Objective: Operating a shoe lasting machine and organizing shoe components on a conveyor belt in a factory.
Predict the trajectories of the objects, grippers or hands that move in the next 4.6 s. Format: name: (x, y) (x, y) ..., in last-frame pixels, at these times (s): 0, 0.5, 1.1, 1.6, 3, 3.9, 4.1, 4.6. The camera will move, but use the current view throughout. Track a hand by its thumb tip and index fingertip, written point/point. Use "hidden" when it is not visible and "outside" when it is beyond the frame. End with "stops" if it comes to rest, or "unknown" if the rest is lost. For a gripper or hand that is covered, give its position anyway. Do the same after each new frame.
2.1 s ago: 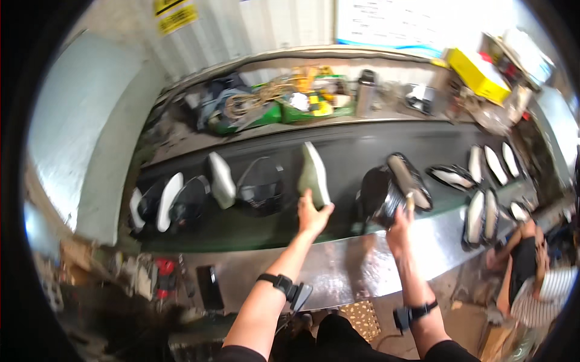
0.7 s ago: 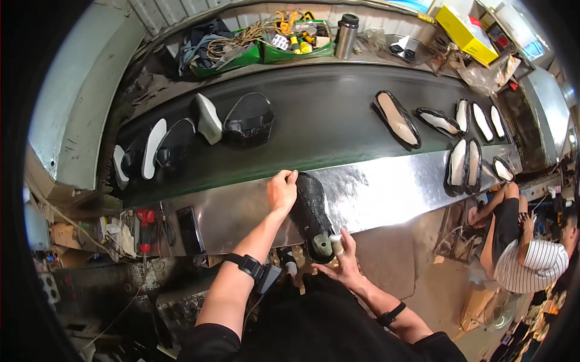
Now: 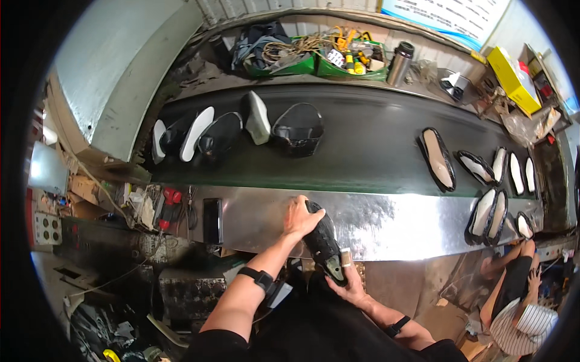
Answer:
pale green shoe last: (333, 264) (273, 306) outside outside outside stops
glossy black shoe upper: (321, 237) (236, 287) outside outside (141, 356) stops
black shoe on a green last: hidden hidden (135, 361) hidden hidden hidden hidden outside
left hand: (323, 209)/(306, 203) (223, 247)/(219, 245) (140, 342)/(145, 359) outside (161, 356)/(167, 353) (222, 335)/(209, 328) (223, 344)/(210, 341) outside
right hand: (327, 281)/(343, 254) (272, 268)/(276, 252) (163, 347)/(152, 333) (154, 347)/(153, 337) (148, 338)/(145, 325) (146, 319)/(147, 306) (146, 327)/(140, 307) outside

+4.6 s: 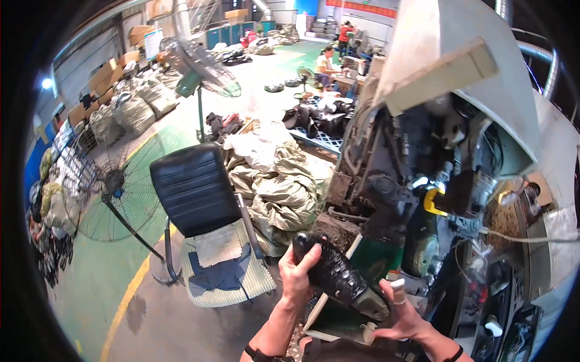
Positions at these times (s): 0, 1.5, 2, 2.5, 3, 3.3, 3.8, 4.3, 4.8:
pale green shoe last: outside outside outside outside outside outside outside outside (429, 348)
glossy black shoe upper: outside outside outside outside outside outside outside outside (433, 311)
black shoe on a green last: (340, 276) outside hidden hidden hidden hidden hidden hidden hidden
left hand: (319, 248)/(317, 241) outside outside outside outside outside outside outside/(462, 353) (454, 269)/(443, 270)

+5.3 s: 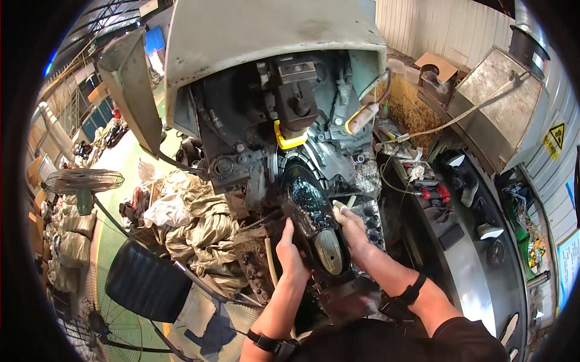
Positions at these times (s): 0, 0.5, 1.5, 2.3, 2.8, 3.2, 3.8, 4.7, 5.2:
pale green shoe last: hidden hidden hidden hidden hidden (279, 304) (390, 284) (510, 285) (523, 278)
glossy black shoe upper: hidden hidden hidden hidden hidden (236, 286) (364, 248) (514, 269) (528, 265)
pale green shoe last: (328, 250) (319, 228) (320, 231) (318, 227) (318, 227) (318, 227) hidden hidden hidden
left hand: (286, 219)/(303, 218) (288, 205)/(300, 208) (287, 209)/(300, 213) (262, 296)/(257, 289) (312, 286)/(307, 279) (202, 270)/(208, 254) (337, 208)/(348, 208) (508, 254)/(503, 265) (520, 271)/(515, 259)
right hand: (334, 210)/(331, 203) (329, 195)/(328, 195) (328, 194)/(324, 195) (382, 263)/(382, 262) (402, 228)/(406, 223) (340, 312)/(323, 264) (388, 306)/(426, 263) (515, 276)/(520, 263) (526, 274)/(529, 265)

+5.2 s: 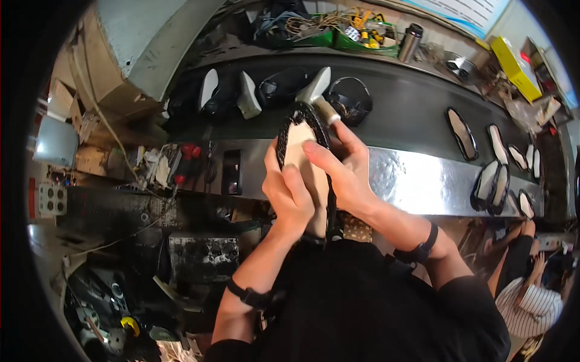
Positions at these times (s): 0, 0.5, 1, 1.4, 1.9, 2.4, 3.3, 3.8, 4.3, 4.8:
pale green shoe last: (306, 172) (320, 161) (335, 167) (386, 160) (438, 118) (443, 127) stops
glossy black shoe upper: (303, 127) (310, 111) (328, 110) (397, 121) (438, 110) stops
pale green shoe last: (315, 86) (315, 86) (315, 86) (315, 86) (315, 86) (321, 108) (356, 215) (352, 218) (348, 227) (261, 286)
glossy black shoe upper: (349, 100) (349, 100) (349, 100) (349, 100) (349, 100) (379, 125) (342, 186) (334, 188) (327, 196) (231, 263)
left hand: (291, 164)/(280, 138) (316, 151)/(301, 129) (323, 138)/(324, 127) (372, 163)/(364, 141) (322, 148)/(313, 137) (318, 129)/(310, 108) (331, 156)/(335, 163) (323, 156)/(315, 156) (311, 162)/(302, 162) (164, 271)/(166, 272)
right hand: (310, 150)/(316, 112) (336, 148)/(351, 111) (351, 152)/(364, 123) (392, 125)/(409, 99) (434, 133)/(454, 125) (402, 130)/(412, 138) (353, 239)/(347, 223) (349, 228)/(366, 200) (353, 207)/(364, 182) (209, 266)/(203, 254)

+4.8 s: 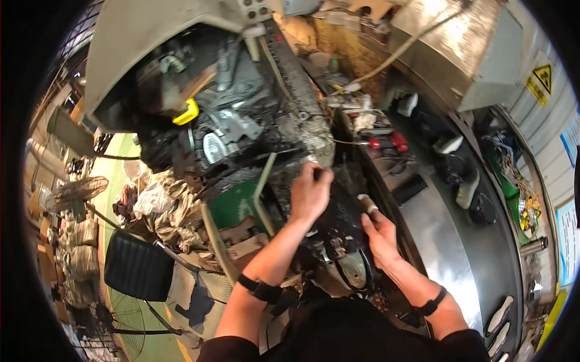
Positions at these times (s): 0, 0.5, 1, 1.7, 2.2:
pale green shoe last: (352, 269) (236, 208) (243, 199) (251, 207) (269, 212)
glossy black shoe upper: (340, 228) (229, 164) (238, 161) (246, 167) (250, 164)
left hand: (329, 171)/(319, 171) (200, 181)/(215, 176) (208, 172)/(220, 173) (214, 177)/(226, 174) (198, 243)/(200, 244)
right hand: (363, 217)/(362, 204) (241, 166)/(248, 158) (245, 157)/(253, 153) (244, 156)/(244, 158) (333, 183)/(333, 181)

